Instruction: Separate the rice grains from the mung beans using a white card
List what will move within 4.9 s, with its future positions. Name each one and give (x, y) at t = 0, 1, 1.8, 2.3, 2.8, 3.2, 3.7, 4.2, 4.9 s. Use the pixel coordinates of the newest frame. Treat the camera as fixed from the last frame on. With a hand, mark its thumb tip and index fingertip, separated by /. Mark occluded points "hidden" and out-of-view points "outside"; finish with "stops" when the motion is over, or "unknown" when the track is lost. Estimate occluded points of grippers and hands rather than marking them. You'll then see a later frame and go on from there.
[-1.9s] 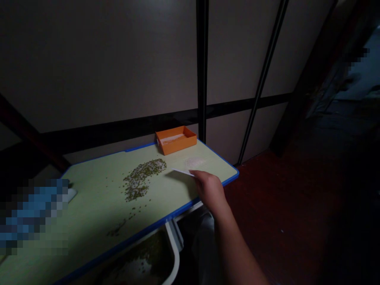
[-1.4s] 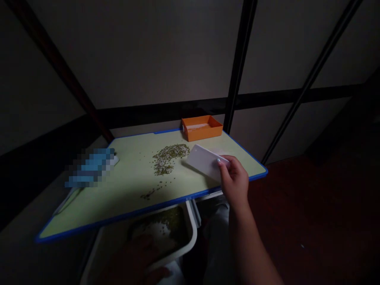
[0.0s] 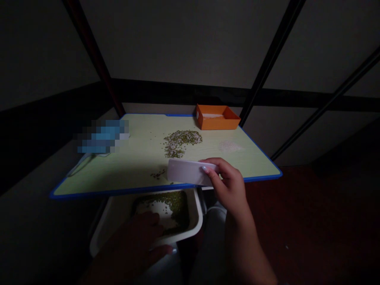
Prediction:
white card: (191, 172) (200, 166) (194, 168) (195, 173) (186, 176) (200, 168) (196, 169) (190, 172) (195, 171)
right hand: (206, 168)/(201, 166) (215, 162)/(212, 161) (207, 163)/(204, 162) (208, 168)/(204, 167) (199, 172)/(196, 171) (214, 165)/(211, 163) (209, 165)/(206, 163) (203, 168)/(199, 166) (208, 164)/(205, 163)

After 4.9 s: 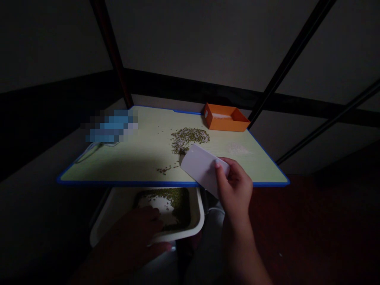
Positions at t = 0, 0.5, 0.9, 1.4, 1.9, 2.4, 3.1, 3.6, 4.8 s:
white card: (204, 169) (207, 167) (200, 169) (200, 168) (207, 169) (213, 166) (218, 164) (202, 166) (238, 155)
right hand: (219, 164)/(215, 163) (221, 162)/(219, 160) (213, 163)/(210, 162) (215, 164)/(212, 162) (222, 163)/(219, 162) (230, 160)/(228, 159) (232, 158)/(230, 157) (216, 159)/(214, 158) (251, 151)/(249, 152)

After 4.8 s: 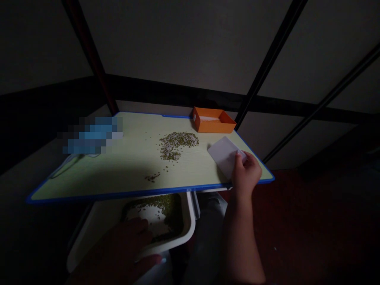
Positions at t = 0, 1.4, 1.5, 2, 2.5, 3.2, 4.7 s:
white card: (226, 157) (195, 161) (194, 161) (191, 161) (186, 159) (181, 161) (175, 181)
left hand: (153, 259)/(152, 241) (154, 260)/(151, 245) (154, 260)/(151, 243) (152, 259)/(150, 247) stops
right hand: (238, 153)/(236, 153) (208, 159)/(205, 157) (207, 159)/(204, 157) (204, 159)/(201, 156) (198, 157)/(195, 155) (195, 158)/(193, 159) (189, 175)/(187, 177)

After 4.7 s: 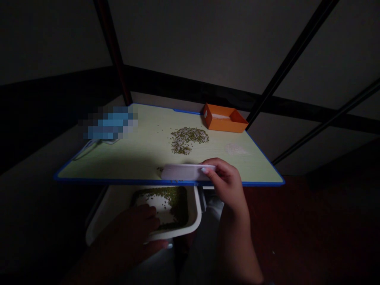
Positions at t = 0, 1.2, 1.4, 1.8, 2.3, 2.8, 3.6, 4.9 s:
white card: (188, 173) (190, 171) (202, 166) (209, 164) (198, 158) (181, 162) (194, 168) (193, 169)
right hand: (202, 168)/(199, 170) (204, 164)/(200, 165) (217, 159)/(215, 160) (224, 156)/(223, 157) (214, 154)/(212, 154) (194, 159)/(190, 156) (209, 159)/(207, 160) (208, 159)/(206, 161)

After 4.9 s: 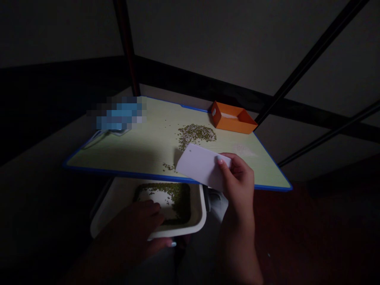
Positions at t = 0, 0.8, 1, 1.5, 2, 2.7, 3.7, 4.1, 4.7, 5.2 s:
white card: (202, 167) (201, 166) (201, 167) (201, 168) (199, 169) (208, 164) (199, 165) (198, 166) (197, 165) (195, 169)
right hand: (218, 158)/(216, 160) (216, 158)/(215, 159) (216, 159)/(214, 159) (218, 160)/(216, 160) (215, 160)/(213, 160) (223, 157)/(221, 158) (215, 158)/(213, 159) (214, 159)/(212, 160) (212, 159)/(211, 159) (210, 160)/(209, 161)

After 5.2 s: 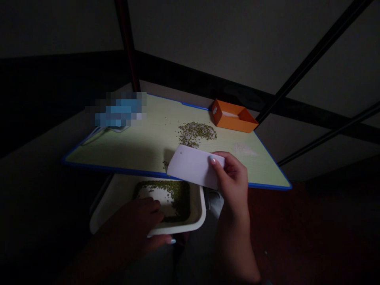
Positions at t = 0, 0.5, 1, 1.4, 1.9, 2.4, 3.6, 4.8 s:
white card: (195, 167) (196, 164) (195, 166) (197, 165) (200, 163) (200, 163) (200, 159) (198, 162)
right hand: (211, 158)/(209, 159) (214, 157)/(211, 157) (211, 159)/(208, 159) (212, 159)/(210, 159) (217, 157)/(215, 157) (216, 157)/(213, 157) (217, 154)/(215, 154) (213, 155)/(212, 154)

